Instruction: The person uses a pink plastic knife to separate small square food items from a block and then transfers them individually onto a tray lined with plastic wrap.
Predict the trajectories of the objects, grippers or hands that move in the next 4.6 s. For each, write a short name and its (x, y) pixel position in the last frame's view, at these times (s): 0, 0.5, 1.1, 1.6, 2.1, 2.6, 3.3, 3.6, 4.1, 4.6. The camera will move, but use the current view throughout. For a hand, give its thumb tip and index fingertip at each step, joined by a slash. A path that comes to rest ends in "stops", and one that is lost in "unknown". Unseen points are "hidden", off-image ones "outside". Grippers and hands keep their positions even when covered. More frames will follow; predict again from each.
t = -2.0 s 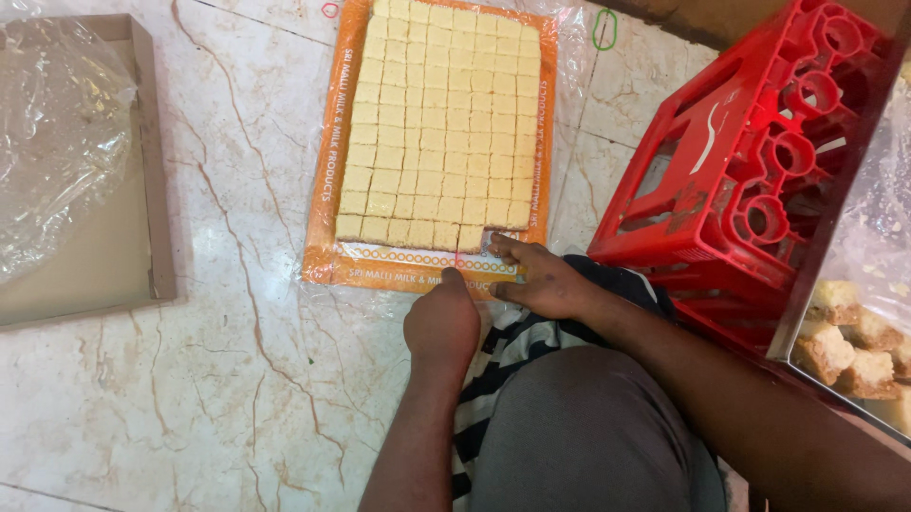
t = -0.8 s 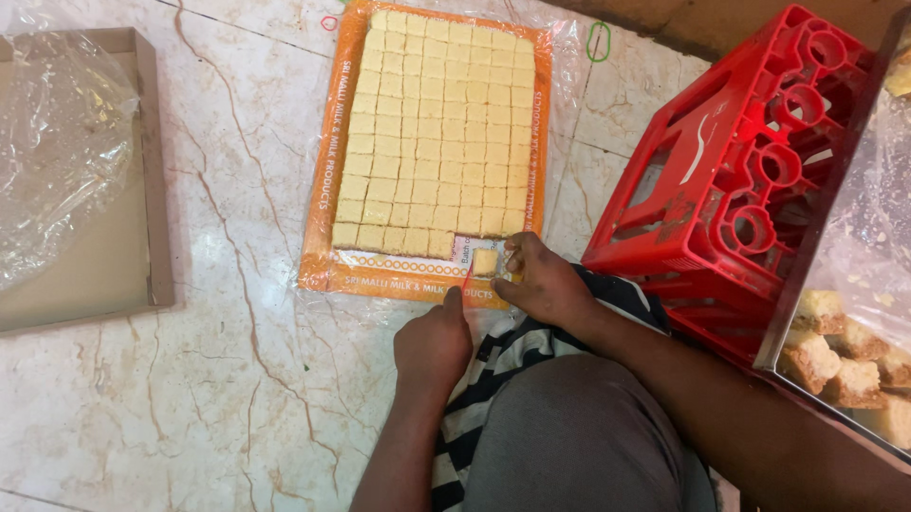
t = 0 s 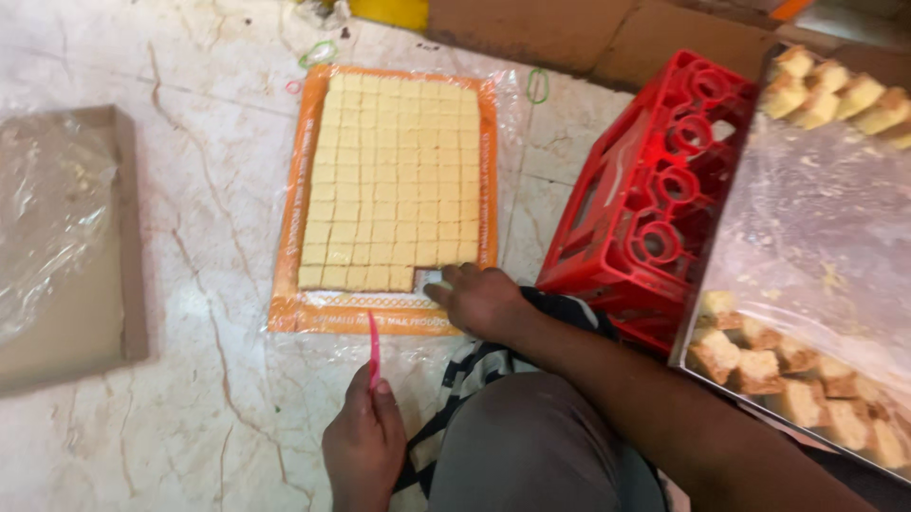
pink plastic knife: (374, 367) (351, 310) (674, 104) (617, 120) (621, 122) (617, 117) (615, 121) (616, 117) stops
yellow square sweet with browned base: (444, 289) (626, 414) (824, 199) (833, 212) (847, 201) (857, 203) (848, 235) (847, 220) (877, 102) (836, 91)
left hand: (383, 384)/(372, 364) (378, 324)/(371, 308) (689, 112)/(679, 102) (633, 125)/(621, 121) (638, 125)/(624, 121) (636, 123)/(620, 117) (636, 129)/(618, 123) (637, 127)/(621, 123) (640, 130)/(624, 127) (643, 127)/(626, 120)
right hand: (452, 308)/(431, 288) (628, 472)/(657, 387) (860, 192)/(845, 177) (842, 214)/(828, 181) (843, 213)/(852, 171) (846, 228)/(864, 173) (847, 254)/(851, 196) (843, 242)/(856, 188) (860, 131)/(887, 77) (824, 123)/(854, 68)

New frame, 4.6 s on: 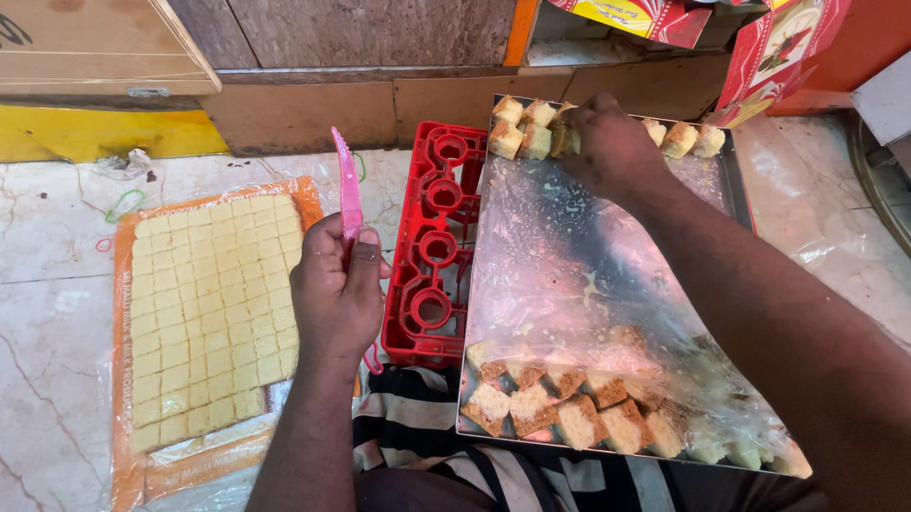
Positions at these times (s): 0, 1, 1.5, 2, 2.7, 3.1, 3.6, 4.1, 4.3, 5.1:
pink plastic knife: (352, 228) (352, 227) (356, 228) (355, 226) (349, 225) (16, 233) (357, 231) (335, 230) stops
yellow square sweet with browned base: (564, 139) (588, 187) (601, 212) (601, 212) (601, 212) (610, 210) (577, 143) (578, 154) (602, 168) (627, 219)
left hand: (370, 232)/(363, 227) (374, 232)/(360, 224) (377, 231)/(363, 226) (377, 230)/(365, 223) (373, 230)/(359, 222) (29, 233)/outside (378, 237)/(361, 221) (360, 235)/(344, 224) stops
right hand: (566, 165)/(569, 119) (535, 167)/(550, 119) (544, 168)/(545, 130) (545, 164)/(544, 129) (554, 165)/(567, 125) (626, 241)/(597, 193) (577, 170)/(570, 121) (578, 177)/(579, 136) (602, 193)/(605, 156) (617, 242)/(622, 195)

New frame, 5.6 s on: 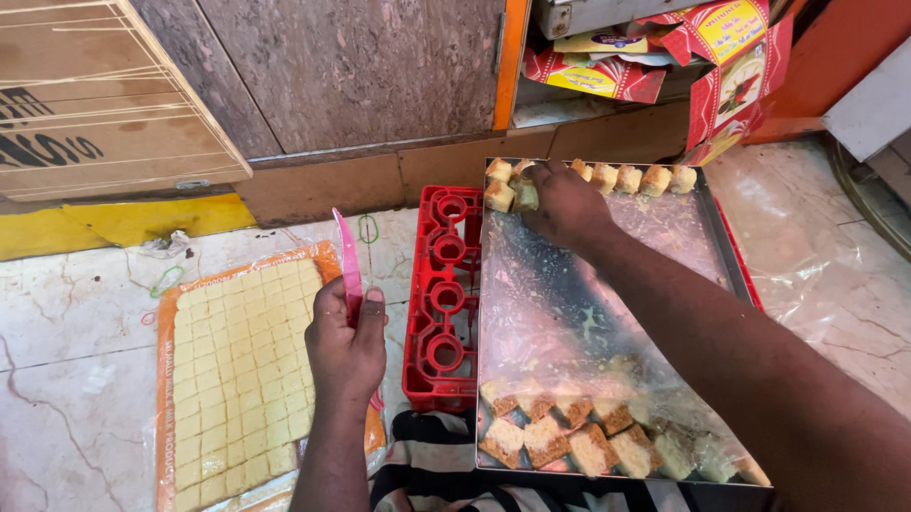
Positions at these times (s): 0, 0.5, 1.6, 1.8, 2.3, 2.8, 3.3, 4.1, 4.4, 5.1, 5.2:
right hand: (526, 220)/(531, 174) (525, 215)/(541, 185) (622, 296)/(589, 243) (575, 244)/(572, 205) (532, 216)/(524, 179) (530, 216)/(524, 180) (524, 224)/(524, 187) (518, 216)/(529, 183) (518, 221)/(525, 183) (611, 287)/(610, 244) (615, 283)/(610, 245)

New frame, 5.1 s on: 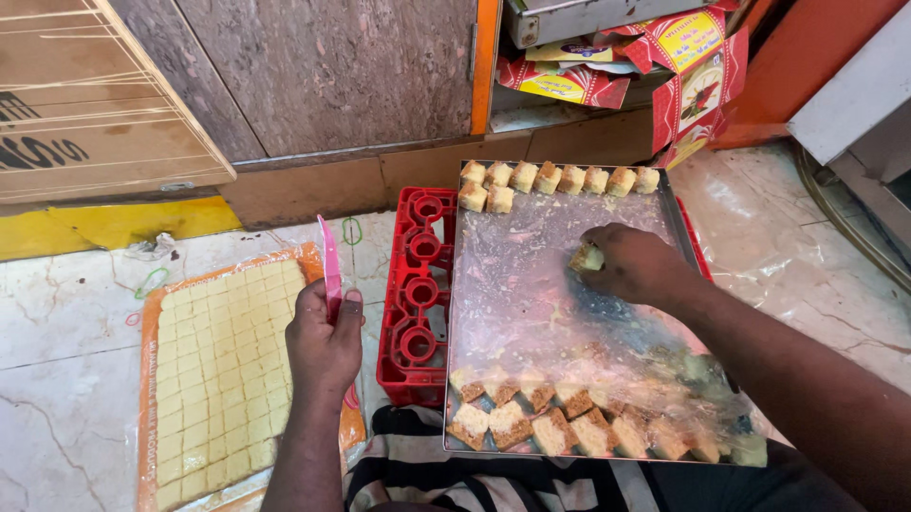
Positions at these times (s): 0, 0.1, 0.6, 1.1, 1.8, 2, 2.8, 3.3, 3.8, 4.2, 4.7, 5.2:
pink plastic knife: (333, 293) (333, 293) (335, 290) (337, 288) (339, 290) (347, 295) outside (354, 373) (256, 410) (251, 495) (243, 510) (260, 504)
yellow square sweet with browned base: (587, 259) (589, 255) (562, 216) (530, 196) (530, 199) (537, 204) stops
left hand: (356, 294)/(341, 291) (354, 295)/(340, 290) (356, 292)/(343, 289) (358, 291)/(345, 289) (361, 293)/(346, 290) (366, 298)/(347, 289) outside/(281, 480) (373, 370)/(364, 357) (270, 410)/(264, 394) (263, 505)/(261, 502) outside outside
right hand: (587, 281)/(587, 240) (591, 277)/(586, 240) (563, 233)/(561, 199) (532, 213)/(539, 176) (532, 223)/(544, 177) (546, 225)/(546, 184) (540, 484)/(532, 448) outside/(480, 490) (349, 469)/(347, 443) (335, 407)/(337, 400) (320, 463)/(323, 454) (298, 490)/(311, 475)

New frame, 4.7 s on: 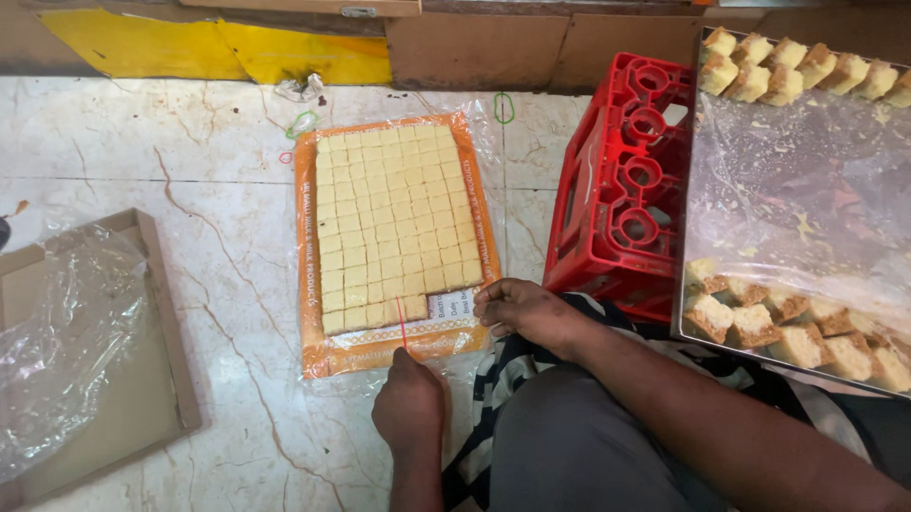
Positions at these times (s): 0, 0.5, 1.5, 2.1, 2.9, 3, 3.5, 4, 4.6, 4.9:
pink plastic knife: (403, 336) (414, 336) (413, 382) (413, 382) (404, 330) (408, 320) (410, 317) (413, 326) (426, 330) (419, 342)
yellow square sweet with browned base: (416, 307) (416, 307) (416, 307) (416, 307) (416, 307) (416, 307) (416, 307) (416, 307) (434, 308) (438, 313)
left hand: (418, 364)/(405, 360) (423, 368)/(413, 363) (510, 498)/(520, 437) (553, 466)/(527, 432) (418, 370)/(399, 350) (426, 367)/(403, 340) (427, 370)/(404, 337) (425, 362)/(410, 345) (426, 359)/(424, 343) (423, 369)/(416, 354)
right hand: (485, 311)/(479, 306) (470, 327)/(471, 320) (513, 311)/(501, 299) (559, 311)/(547, 303) (451, 337)/(448, 310) (451, 351)/(443, 315) (449, 357)/(440, 320) (449, 357)/(441, 323) (455, 340)/(455, 326) (456, 324)/(456, 300)

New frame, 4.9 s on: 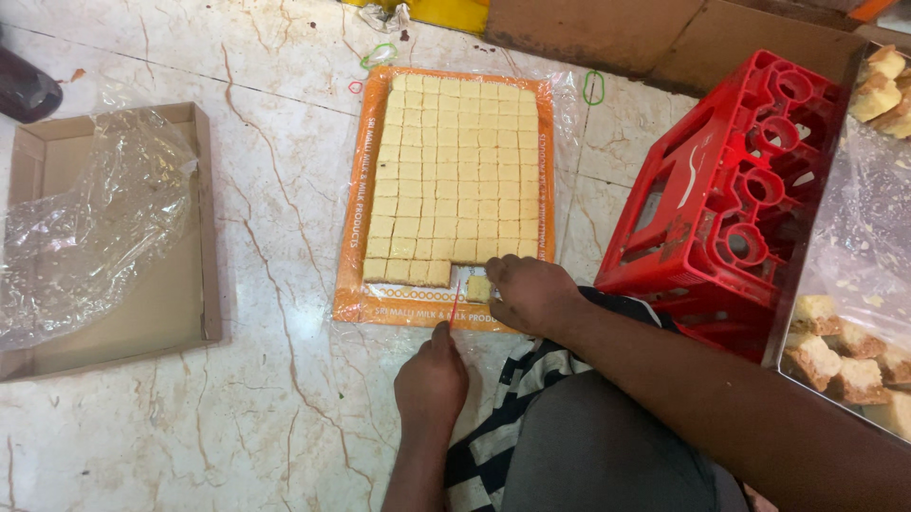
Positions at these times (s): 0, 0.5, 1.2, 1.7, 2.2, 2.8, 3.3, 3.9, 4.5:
pink plastic knife: (451, 314) (424, 354) (502, 244) outside (788, 100) (787, 92) (796, 86) (792, 88) (781, 89)
yellow square sweet with browned base: (478, 289) (587, 310) outside outside outside outside outside outside outside
left hand: (449, 343)/(444, 326) (426, 361)/(422, 349) (502, 263)/(486, 248) outside/(897, 78) (772, 114)/(747, 93) (765, 109)/(749, 84) (775, 104)/(753, 81) (772, 100)/(753, 78) (763, 103)/(745, 80)
right hand: (495, 305)/(499, 279) (483, 303)/(473, 293) outside/(901, 331) outside outside outside outside outside outside

